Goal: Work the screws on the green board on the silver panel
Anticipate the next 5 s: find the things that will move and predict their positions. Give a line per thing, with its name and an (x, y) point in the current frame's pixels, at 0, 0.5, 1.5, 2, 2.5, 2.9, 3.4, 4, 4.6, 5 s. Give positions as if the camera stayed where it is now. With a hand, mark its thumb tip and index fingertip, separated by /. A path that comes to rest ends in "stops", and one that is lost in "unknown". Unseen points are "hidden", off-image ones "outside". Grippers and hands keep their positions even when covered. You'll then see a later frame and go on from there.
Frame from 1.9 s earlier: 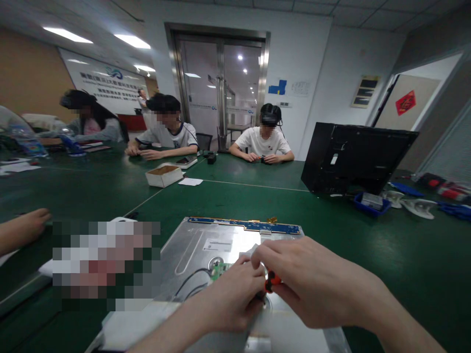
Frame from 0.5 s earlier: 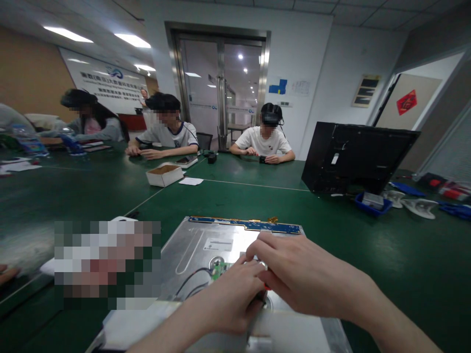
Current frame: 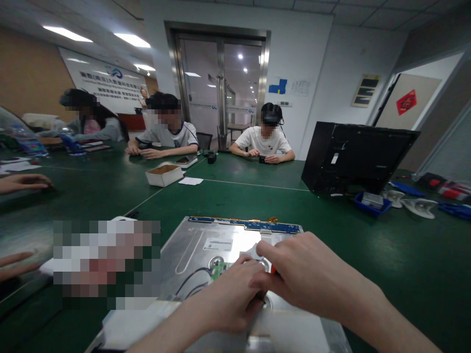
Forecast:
right hand: (260, 273)/(266, 269) (272, 283)/(265, 272) (275, 273)/(272, 269) (268, 268)/(273, 265) (265, 274)/(272, 266) (269, 290)/(270, 272) (269, 289)/(267, 275) (268, 268)/(271, 264) (266, 271)/(269, 259) (268, 285)/(262, 265)

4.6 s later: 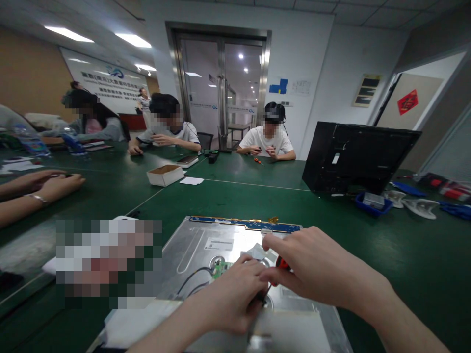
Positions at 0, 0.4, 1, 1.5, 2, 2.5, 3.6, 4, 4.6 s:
right hand: (267, 271)/(270, 258) (269, 285)/(263, 265) (268, 277)/(273, 272) (272, 274)/(274, 271) (274, 275)/(272, 273) (276, 279)/(267, 271) (270, 281)/(269, 270) (272, 284)/(268, 271) (272, 281)/(267, 273)

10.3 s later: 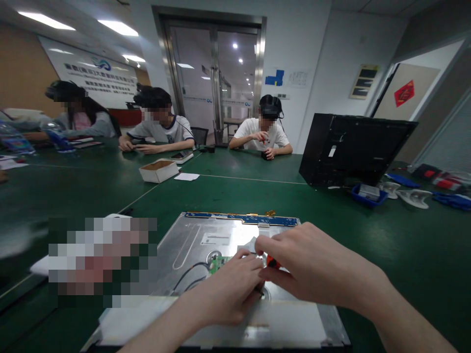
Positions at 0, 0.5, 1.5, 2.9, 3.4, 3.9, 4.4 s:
orange and black screwdriver: (270, 264) (270, 263) (270, 265) (283, 254) (278, 258) (273, 260) (271, 260)
left hand: (256, 296)/(266, 292) (259, 296)/(266, 293) (258, 295)/(263, 295) (254, 299)/(260, 298) (256, 297)/(261, 300) (258, 294)/(265, 294) (257, 295)/(266, 291)
right hand: (265, 271)/(263, 261) (269, 269)/(266, 264) (269, 270)/(267, 266) (275, 260)/(273, 250) (271, 265)/(271, 255) (268, 269)/(271, 263) (267, 270)/(269, 263)

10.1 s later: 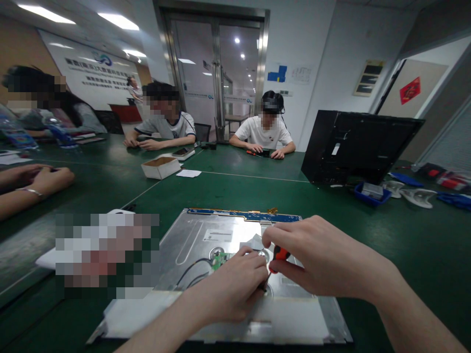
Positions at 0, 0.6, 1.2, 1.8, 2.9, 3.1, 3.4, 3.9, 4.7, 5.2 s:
orange and black screwdriver: (278, 256) (293, 245) (314, 247) (288, 266) (363, 234) (350, 234) (339, 243) (366, 249) (375, 265) (360, 252)
silver display panel with green circuit board: (233, 266) (233, 266) (236, 266) (249, 267) (316, 255) (329, 255) (340, 254) (353, 251) (357, 250) (367, 250)
left hand: (258, 294)/(264, 293) (268, 303)/(270, 273) (175, 274)/(182, 253) (189, 293)/(193, 262) (301, 312)/(282, 259) (321, 309)/(295, 258) (339, 303)/(307, 257) (357, 298)/(322, 254) (361, 295)/(324, 252) (357, 280)/(334, 257)
right hand: (278, 263)/(272, 258) (287, 251)/(283, 240) (300, 246)/(298, 246) (279, 257)/(282, 268) (357, 232)/(356, 239) (340, 233)/(340, 238) (328, 243)/(333, 250) (350, 253)/(350, 251) (360, 264)/(360, 271) (350, 249)/(351, 254)

